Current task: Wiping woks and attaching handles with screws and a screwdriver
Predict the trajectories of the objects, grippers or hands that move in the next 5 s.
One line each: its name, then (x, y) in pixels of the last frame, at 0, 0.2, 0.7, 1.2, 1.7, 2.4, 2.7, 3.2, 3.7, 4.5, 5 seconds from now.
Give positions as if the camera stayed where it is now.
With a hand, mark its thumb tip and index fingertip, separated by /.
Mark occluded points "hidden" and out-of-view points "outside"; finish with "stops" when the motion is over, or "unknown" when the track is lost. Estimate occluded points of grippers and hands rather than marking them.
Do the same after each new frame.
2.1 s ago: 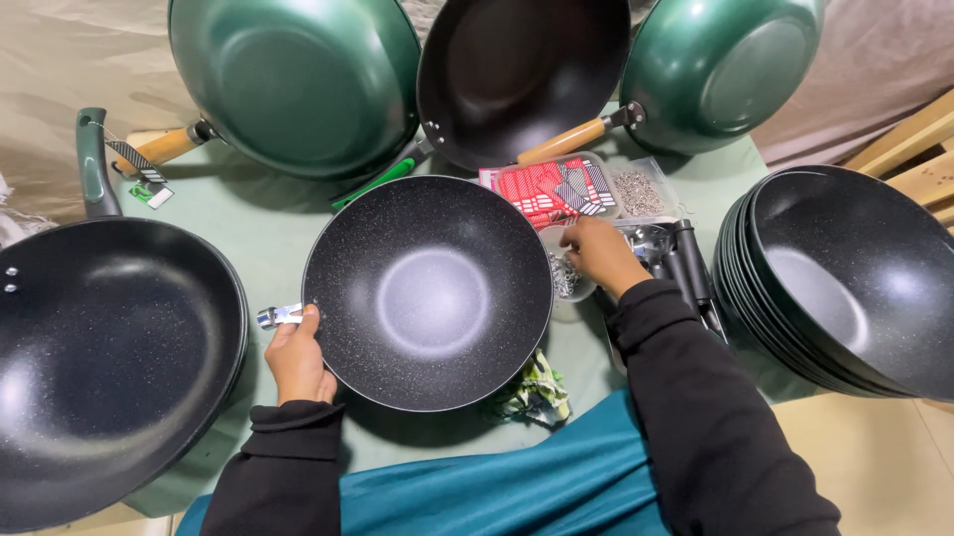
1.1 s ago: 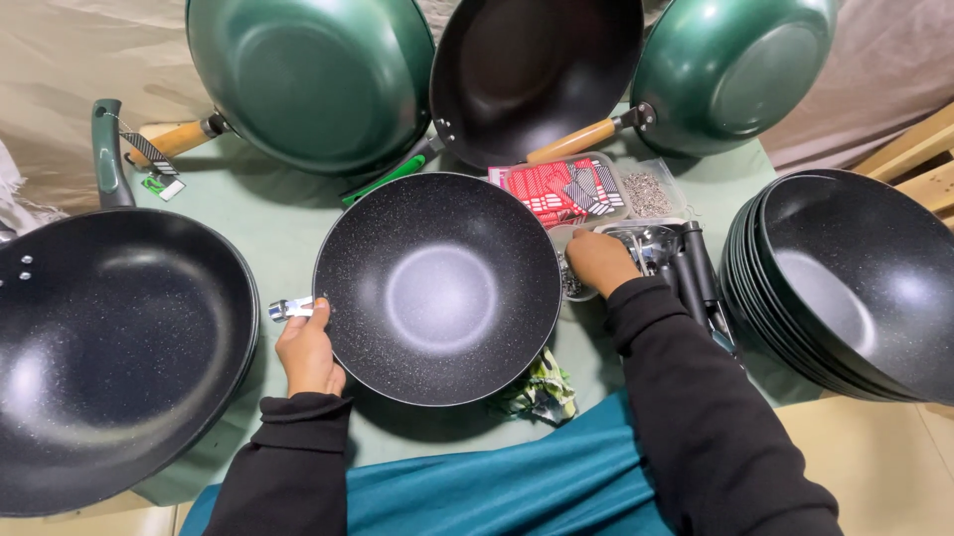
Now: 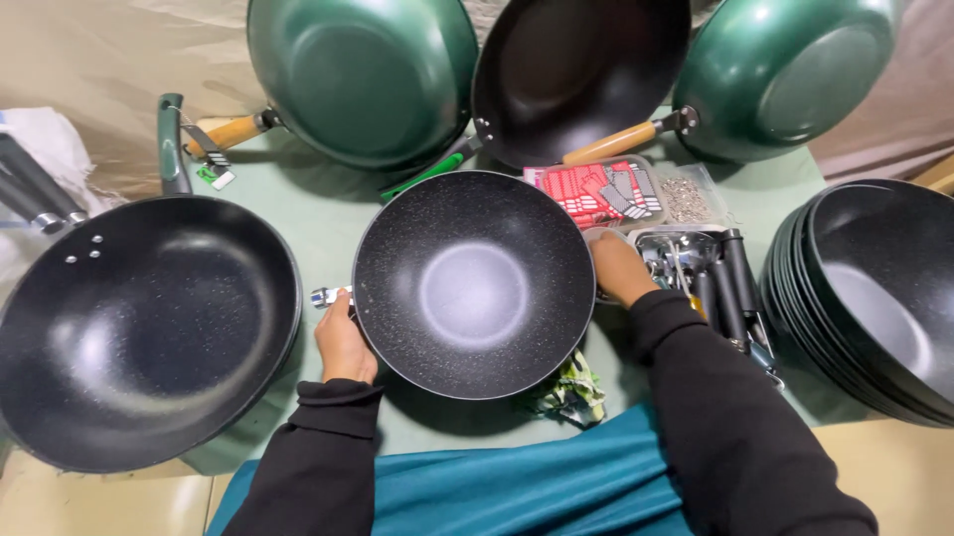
left hand: (342, 291)/(351, 292) (341, 295)/(354, 292) (339, 295)/(356, 294) (329, 301)/(350, 303) (349, 304)/(357, 297) (351, 305)/(357, 297) stops
right hand: (591, 256)/(594, 255) (633, 232)/(637, 236) (402, 313)/(407, 309) (339, 324)/(336, 325) (367, 281)/(367, 274) (367, 285)/(367, 281) stops

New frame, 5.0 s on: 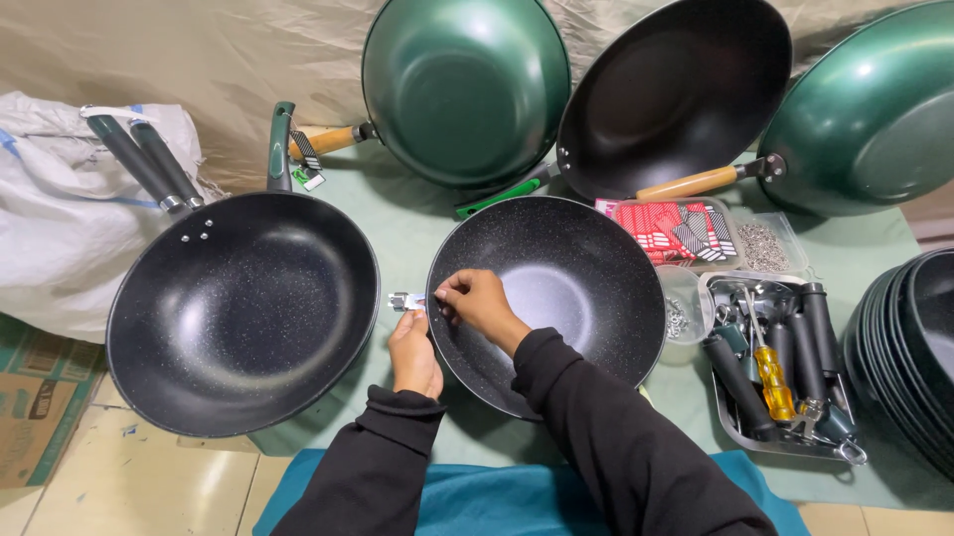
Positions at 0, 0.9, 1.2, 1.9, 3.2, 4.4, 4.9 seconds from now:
right hand: (438, 293)/(439, 293) (411, 318)/(437, 294) (416, 317)/(436, 294) (421, 313)/(437, 295) (413, 313)/(433, 295) stops

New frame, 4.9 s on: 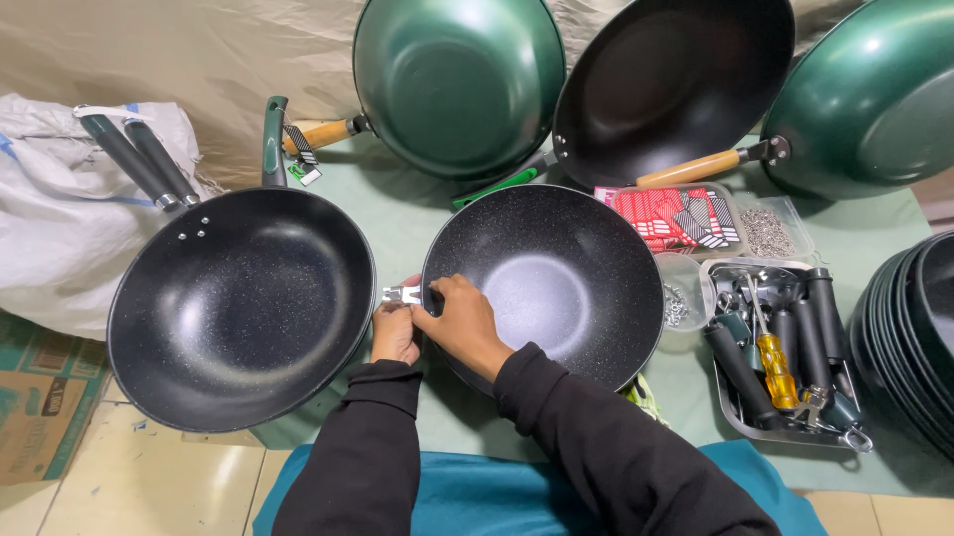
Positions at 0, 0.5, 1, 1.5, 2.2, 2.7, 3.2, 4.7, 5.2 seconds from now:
right hand: (412, 309)/(432, 289) (412, 310)/(432, 287) (436, 293)/(433, 287) stops

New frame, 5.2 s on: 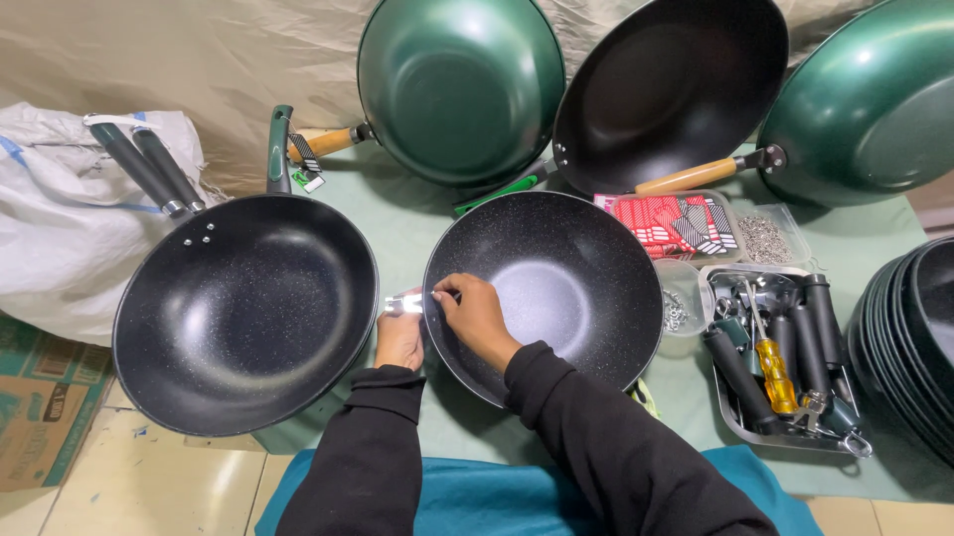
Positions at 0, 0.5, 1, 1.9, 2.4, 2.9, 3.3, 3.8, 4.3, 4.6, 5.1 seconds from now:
green wok with speckled black interior: (543, 302) (542, 303) (539, 305) (498, 291) (557, 287) (576, 273) (584, 276) (578, 281) (569, 284) stops
metal handle bracket: (404, 304) (405, 305) (403, 312) (418, 295) (672, 238) (694, 231) stops
left hand: (433, 304)/(426, 286) (435, 296)/(428, 291) (433, 303)/(424, 296) (416, 281)/(414, 266) (643, 226)/(632, 222) (665, 217)/(665, 211) (667, 215)/(666, 211) (660, 208)/(656, 208) (662, 208)/(659, 207) (669, 207)/(661, 208) (671, 206)/(660, 208)
right hand: (436, 293)/(435, 290) (416, 356)/(435, 292) (422, 364)/(435, 298) (450, 360)/(428, 281) (626, 301)/(625, 262) (659, 264)/(655, 247) (669, 247)/(667, 234) (668, 244)/(667, 237) (663, 253)/(664, 254) stops

